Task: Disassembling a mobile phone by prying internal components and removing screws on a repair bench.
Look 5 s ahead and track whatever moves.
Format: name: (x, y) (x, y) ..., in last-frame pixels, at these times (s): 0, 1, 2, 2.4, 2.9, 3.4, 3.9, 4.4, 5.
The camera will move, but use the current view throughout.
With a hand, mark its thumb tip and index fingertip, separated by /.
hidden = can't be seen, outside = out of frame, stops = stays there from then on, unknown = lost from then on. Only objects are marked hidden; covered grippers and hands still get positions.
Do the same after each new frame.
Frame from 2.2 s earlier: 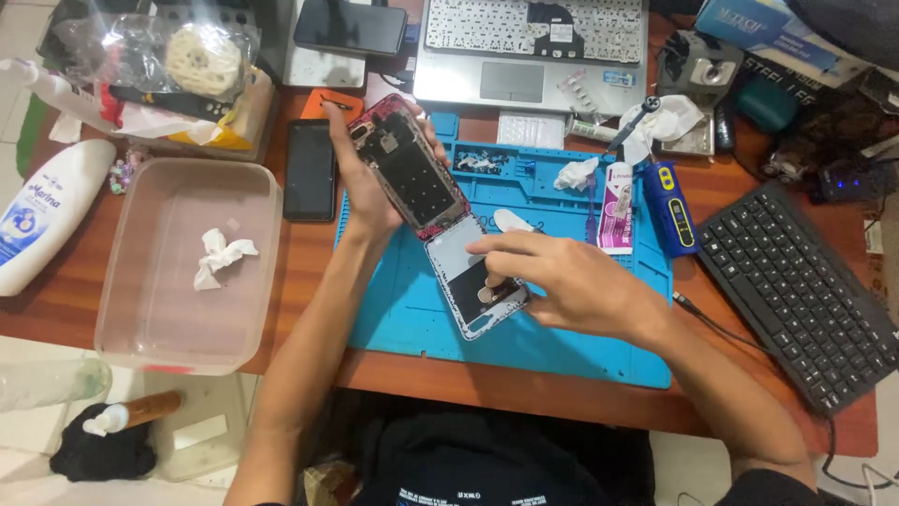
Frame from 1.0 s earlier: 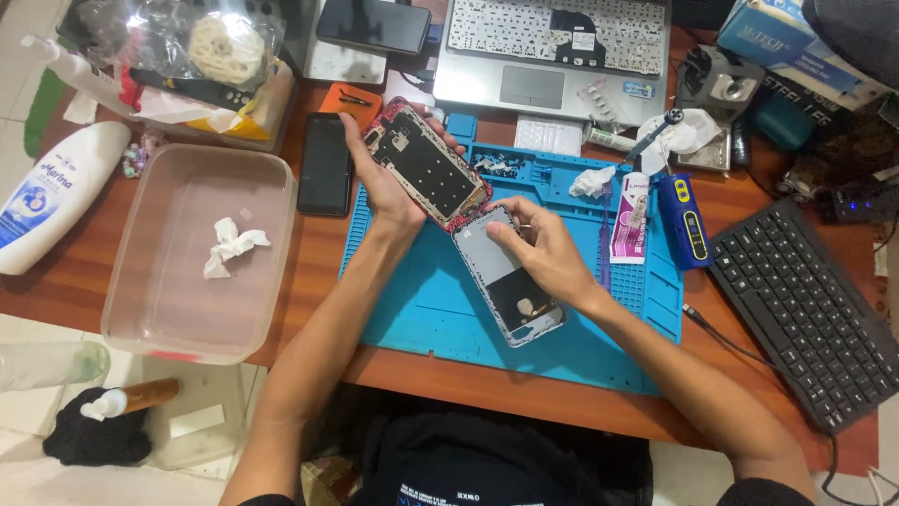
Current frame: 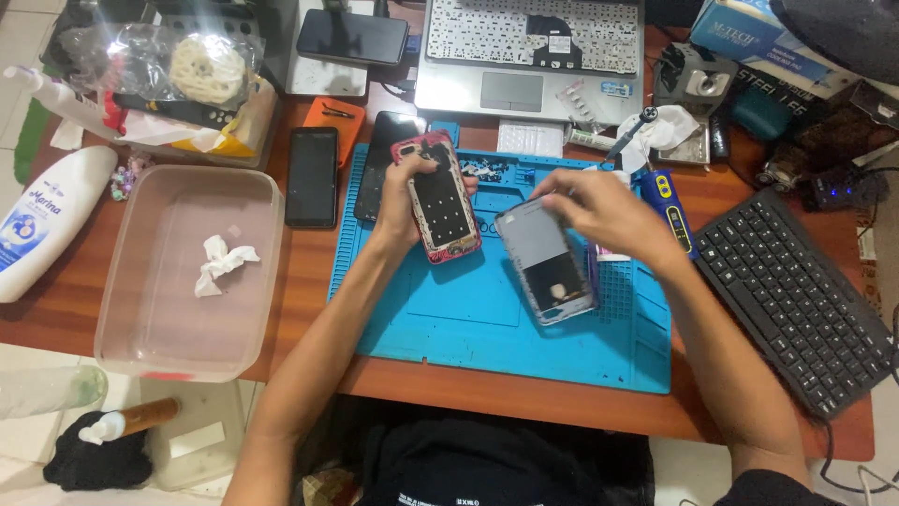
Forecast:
red phone body with exposed internals: (437, 198) (477, 225) (479, 233) stops
grey phone back cover: (546, 260) (538, 237) (455, 164) (467, 169) (475, 177) (445, 168) (443, 154) stops
blue electric rotary tool: (669, 211) (669, 211) (669, 211) (672, 223) (695, 194) (670, 255) (596, 284) (569, 282) (574, 276)
left hand: (432, 166)/(448, 161) (488, 203)/(479, 178) (477, 179)/(511, 177) (511, 183)/(529, 188) (514, 203)/(522, 175) (483, 182)/(494, 160) (479, 176)/(489, 149) (477, 174)/(491, 155) (482, 177)/(496, 160)
right hand: (543, 202)/(533, 198) (570, 175)/(553, 168) (686, 134)/(698, 153) (652, 194)/(666, 176) (666, 191)/(703, 171) (676, 211)/(628, 218) (583, 255)/(564, 245) (546, 278)/(540, 277) (553, 278)/(557, 275)

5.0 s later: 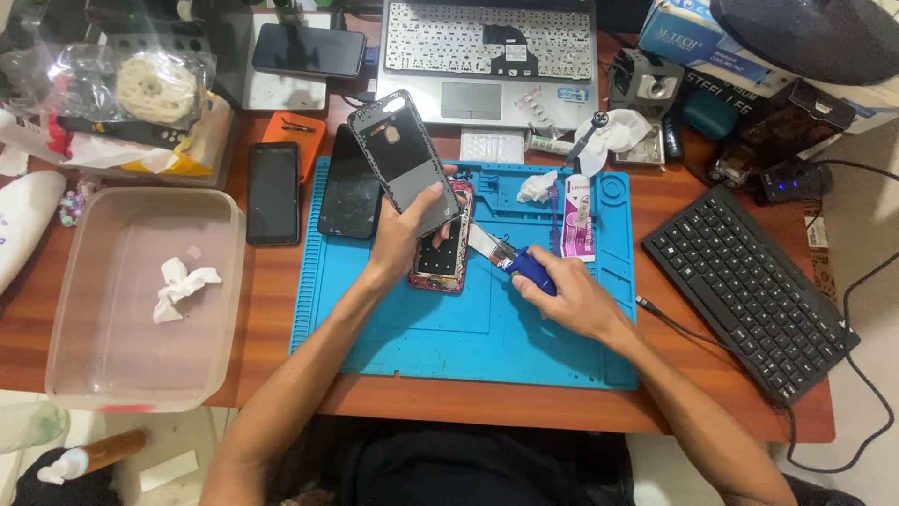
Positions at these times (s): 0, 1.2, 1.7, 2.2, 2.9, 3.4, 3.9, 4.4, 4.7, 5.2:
blue electric rotary tool: (537, 278) (534, 276) (532, 276) (532, 276) (530, 274) (541, 267) stops
left hand: (440, 185)/(453, 167) (443, 183)/(454, 203) (443, 180)/(454, 206) (437, 184)/(455, 198) (443, 184)/(450, 185) (446, 200)/(445, 192) (454, 200)/(458, 181) (452, 183)/(463, 171) (448, 188)/(458, 177) (443, 189)/(450, 177)
right hand: (517, 281)/(522, 278) (510, 278)/(518, 275) (509, 279)/(517, 276) (508, 281)/(516, 279) (504, 285)/(513, 279) (512, 269)/(523, 274) (525, 260)/(533, 267) (520, 269)/(522, 263) (513, 275)/(518, 263) (521, 272)/(528, 248)

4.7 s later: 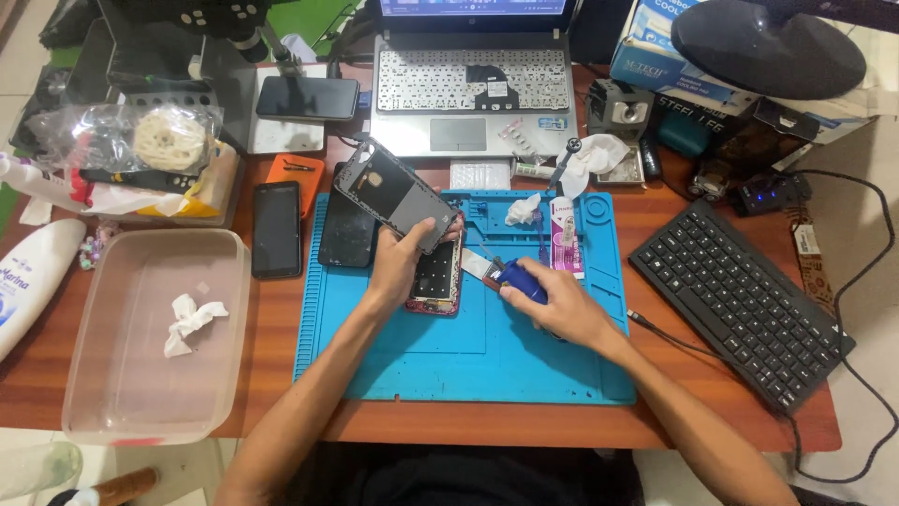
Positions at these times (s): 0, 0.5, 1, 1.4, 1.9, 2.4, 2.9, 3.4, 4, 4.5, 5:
left hand: (437, 216)/(446, 205) (433, 217)/(440, 206) (435, 217)/(442, 208) (437, 211)/(442, 211) (445, 209)/(448, 206) (439, 217)/(432, 200) stops
right hand: (503, 295)/(508, 284) (511, 292)/(517, 269) (508, 287)/(515, 261) (513, 287)/(517, 265) (510, 284)/(516, 268) stops

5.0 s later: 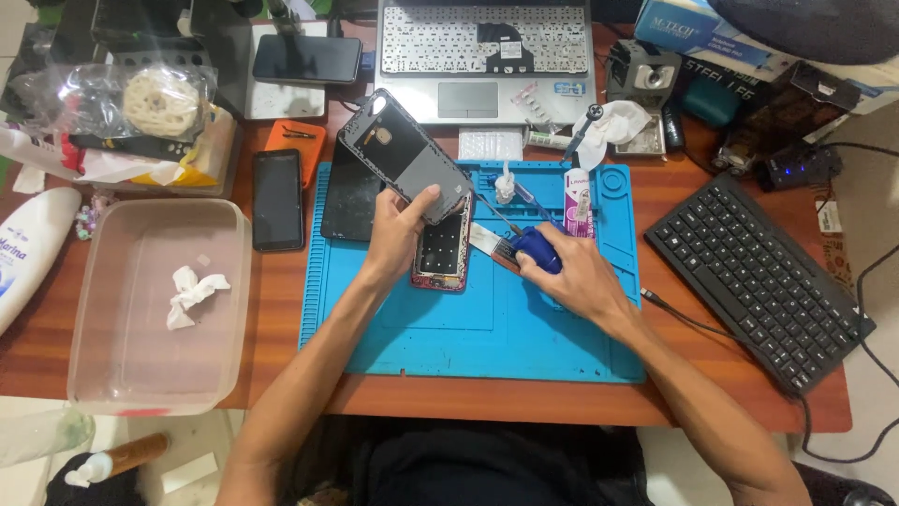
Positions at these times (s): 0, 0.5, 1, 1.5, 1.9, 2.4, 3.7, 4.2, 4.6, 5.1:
right hand: (517, 260)/(527, 249) (517, 259)/(526, 248) (520, 261)/(527, 253) (529, 256)/(531, 239) (529, 257)/(537, 238) (524, 261)/(532, 244) (513, 268)/(522, 252) (516, 263)/(525, 247) (514, 271)/(523, 255) (509, 278)/(518, 261)

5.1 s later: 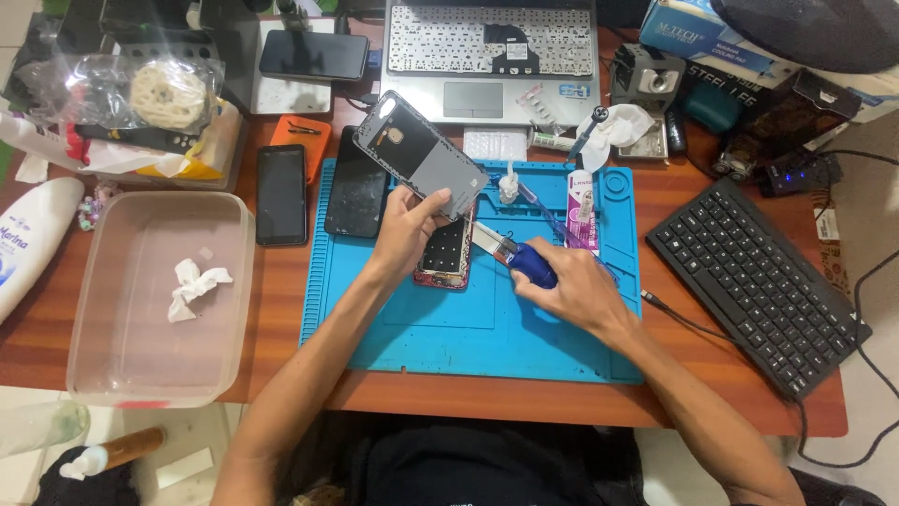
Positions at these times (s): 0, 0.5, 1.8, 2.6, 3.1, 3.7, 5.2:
right hand: (512, 278)/(521, 261) (520, 265)/(529, 251) (518, 267)/(527, 245) (521, 263)/(530, 241) (519, 266)/(530, 243) (514, 279)/(525, 260) (519, 273)/(529, 256)

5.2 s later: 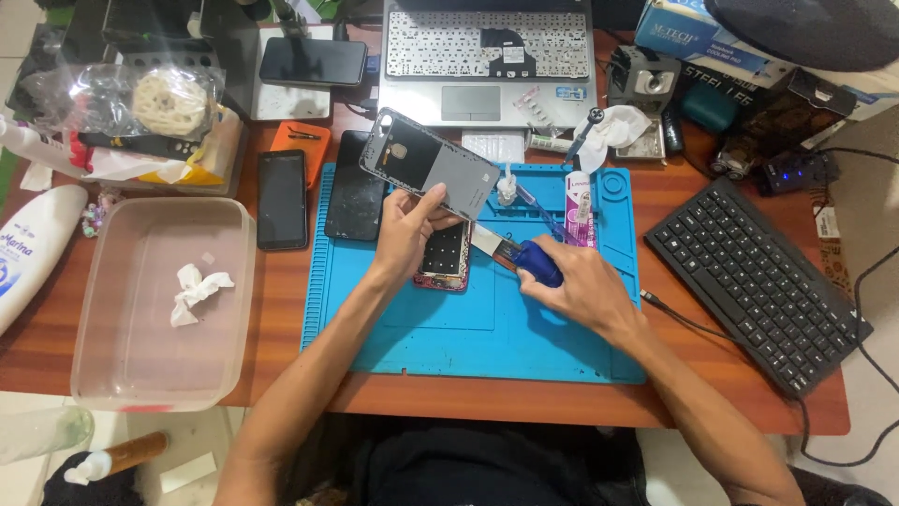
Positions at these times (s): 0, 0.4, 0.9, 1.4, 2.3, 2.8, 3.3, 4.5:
grey phone back cover: (428, 164) (430, 163) (434, 171) (434, 170) (435, 169) (442, 173) stops

